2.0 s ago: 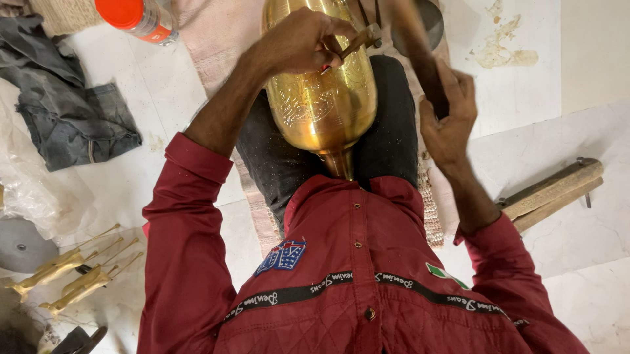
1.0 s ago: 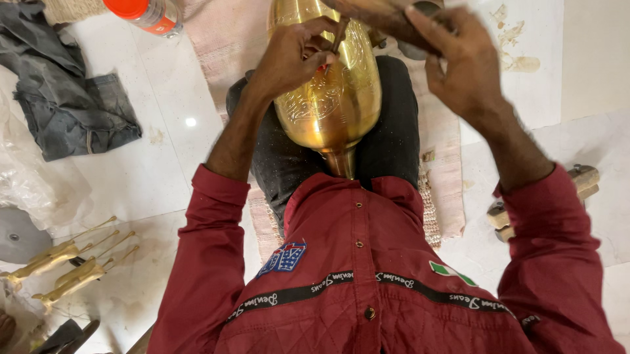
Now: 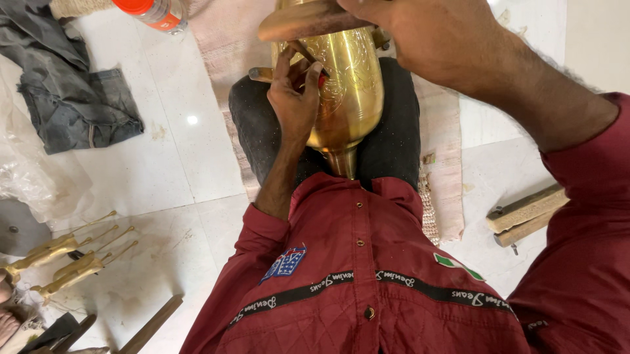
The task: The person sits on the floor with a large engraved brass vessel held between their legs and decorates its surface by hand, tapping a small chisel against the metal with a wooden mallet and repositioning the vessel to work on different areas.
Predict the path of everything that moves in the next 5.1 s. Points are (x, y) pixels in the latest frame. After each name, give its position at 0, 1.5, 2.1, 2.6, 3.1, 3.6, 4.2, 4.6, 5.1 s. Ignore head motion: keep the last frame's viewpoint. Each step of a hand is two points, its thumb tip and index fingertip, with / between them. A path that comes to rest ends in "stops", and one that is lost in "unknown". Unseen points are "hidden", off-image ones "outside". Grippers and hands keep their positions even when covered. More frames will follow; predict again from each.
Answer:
large engraved brass vessel: (331, 79) (331, 79) (331, 79) (331, 79) (331, 79) (331, 79) (325, 68) stops
flat wooden mallet: (330, 18) (319, 42) (321, 43) (303, 45) (338, 34) (362, 17) (401, 63) (393, 53) (410, 70)
small metal chisel: (306, 55) (306, 71) (307, 71) (308, 72) (319, 64) (323, 52) (241, 88) (248, 81) (243, 85)
left hand: (316, 65)/(299, 42) (319, 77)/(299, 63) (321, 79)/(300, 64) (323, 78)/(305, 65) (327, 73)/(309, 51) (321, 63)/(317, 40) (246, 84)/(249, 82) (247, 76)/(254, 72) (246, 82)/(251, 78)
right hand: (384, 16)/outside (361, 54)/(332, 35) (367, 59)/(337, 39) (375, 60)/(346, 40) (402, 44)/(360, 27) (425, 40)/(399, 5) (387, 66)/(381, 69) (380, 59)/(376, 50) (391, 82)/(390, 75)

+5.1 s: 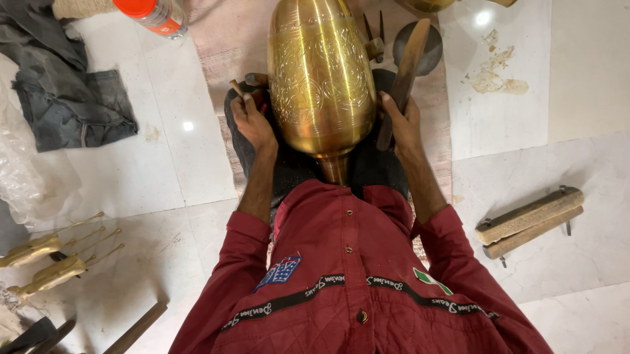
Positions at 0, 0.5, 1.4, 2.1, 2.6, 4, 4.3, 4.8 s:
flat wooden mallet: (403, 84) (397, 95) (396, 80) (408, 82) (398, 75) (406, 79) (424, 65) (394, 48)
small metal chisel: (239, 91) (230, 84) hidden (271, 106) (257, 98) (238, 88) (263, 55) (310, 25)
left hand: (243, 89)/(248, 86) (233, 85)/(243, 87) (281, 112)/(285, 118) (270, 105)/(281, 112) (257, 94)/(263, 85) (244, 85)/(238, 77) (269, 59)/(268, 50) (317, 35)/outside
right hand: (385, 94)/(384, 88) (381, 113)/(383, 108) (384, 77)/(374, 80) (397, 86)/(391, 91) (390, 72)/(382, 79) (394, 99)/(397, 97) (411, 100)/(420, 76) (419, 89)/(421, 48)

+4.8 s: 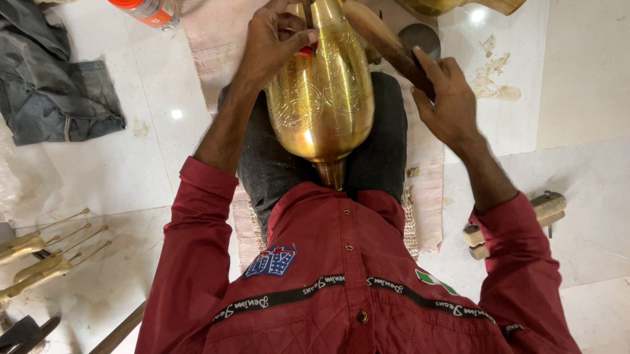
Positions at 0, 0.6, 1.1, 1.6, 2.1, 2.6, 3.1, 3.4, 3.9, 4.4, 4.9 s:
flat wooden mallet: (392, 49) (388, 24) (421, 7) hidden hidden hidden hidden hidden hidden hidden hidden
small metal chisel: (308, 22) (318, 22) (321, 22) (316, 22) (308, 23) (304, 26) (300, 27) (299, 29) (301, 30) (306, 31) (313, 31)
left hand: (315, 33)/outside (323, 30)/(318, 10) (325, 30)/(321, 15) (322, 31)/(320, 4) (318, 29)/outside (314, 34)/(299, 4) (311, 37)/(292, 7) (311, 40)/(291, 11) (311, 41)/(291, 13) (314, 42)/(297, 11) (316, 42)/(308, 15)
right hand: (415, 91)/(419, 51) (429, 55)/(419, 22) (430, 20)/(424, 7) (412, 9)/(418, 16) (409, 8)/(412, 10) (407, 9)/(409, 15) (405, 10)/(407, 19) (387, 22)/(392, 17) (388, 22)/(392, 19) (405, 15)/(407, 23) (408, 22)/(409, 29)

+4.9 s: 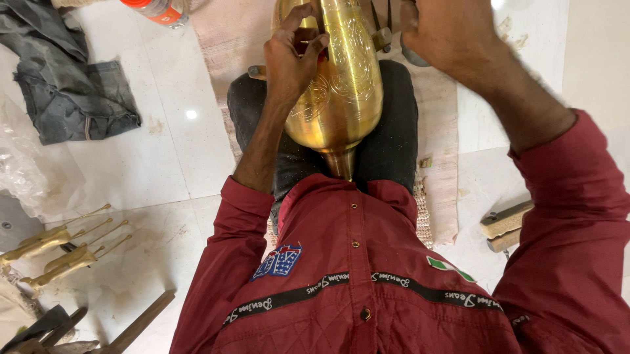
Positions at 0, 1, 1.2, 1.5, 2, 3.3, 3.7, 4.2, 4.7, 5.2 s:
flat wooden mallet: hidden (397, 11) (421, 13) (400, 14) (402, 18) (397, 55) (386, 41) (391, 2) (416, 1) (430, 51)
small metal chisel: (320, 22) (330, 30) (331, 30) (333, 30) (340, 32) (307, 14) (314, 23) (313, 22) (328, 23) (354, 30)
left hand: (324, 33)/(315, 6) (327, 41)/(330, 16) (328, 41)/(330, 12) (329, 43)/(331, 13) (331, 47)/(337, 19) (309, 11)/outside (320, 35)/(314, 6) (321, 35)/(312, 5) (328, 35)/(329, 6) (341, 43)/(357, 15)
right hand: (417, 7)/(419, 14) (425, 27)/(420, 14) (426, 29)/(422, 12) (427, 32)/(415, 8) (427, 37)/(415, 5) (419, 97)/(420, 56) (427, 75)/(415, 38) (430, 14)/(412, 1) (432, 16)/(428, 11) (432, 81)/(441, 35)

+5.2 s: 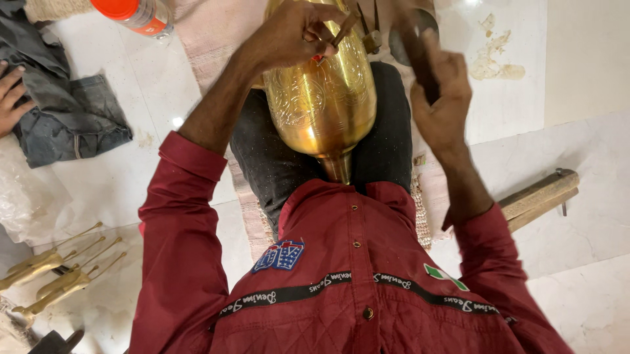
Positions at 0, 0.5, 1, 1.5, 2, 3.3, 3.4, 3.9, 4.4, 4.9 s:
flat wooden mallet: (418, 51) (434, 71) (409, 78) (388, 88) (401, 52) outside outside outside hidden hidden
small metal chisel: (342, 32) (348, 48) (353, 56) (352, 57) (349, 45) (296, 34) (291, 26) (306, 18) stops
left hand: (329, 46)/(344, 18) (333, 56)/(355, 34) (333, 63)/(355, 47) (333, 64)/(355, 45) (332, 56)/(353, 35) (305, 41)/(288, 19) (301, 37)/(284, 11) (313, 30)/outside stops
right hand: (422, 80)/(429, 35) (415, 114)/(446, 83) (402, 129)/(418, 93) (406, 127)/(411, 89) (419, 93)/(432, 56) (391, 8)/(385, 3) (400, 7)/outside (409, 9)/outside (393, 5)/(393, 5) (391, 3)/(387, 4)

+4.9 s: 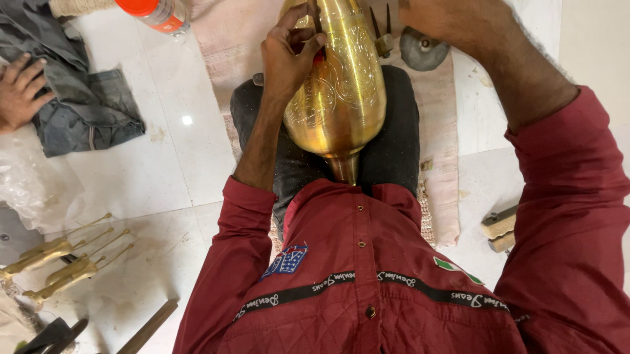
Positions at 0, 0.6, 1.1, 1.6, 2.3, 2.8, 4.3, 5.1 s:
flat wooden mallet: hidden hidden (377, 20) (420, 9) (405, 25) (411, 44) (427, 78) (401, 81)
small metal chisel: (316, 22) (301, 15) (322, 27) (327, 26) (345, 32) (354, 36) (362, 65) (356, 77)
left hand: (325, 32)/outside (309, 26)/(300, 0) (326, 41)/(319, 11) (328, 42)/(329, 16) (338, 44)/(347, 15) (337, 47)/(354, 20) (347, 73)/(366, 56) (341, 79)/(360, 71)
right hand: (404, 8)/(399, 8) (416, 16)/(413, 9) (414, 43)/(398, 9) (424, 22)/(419, 11) (432, 53)/(426, 7) (430, 78)/(437, 35) (412, 117)/(432, 86) (409, 127)/(431, 100)

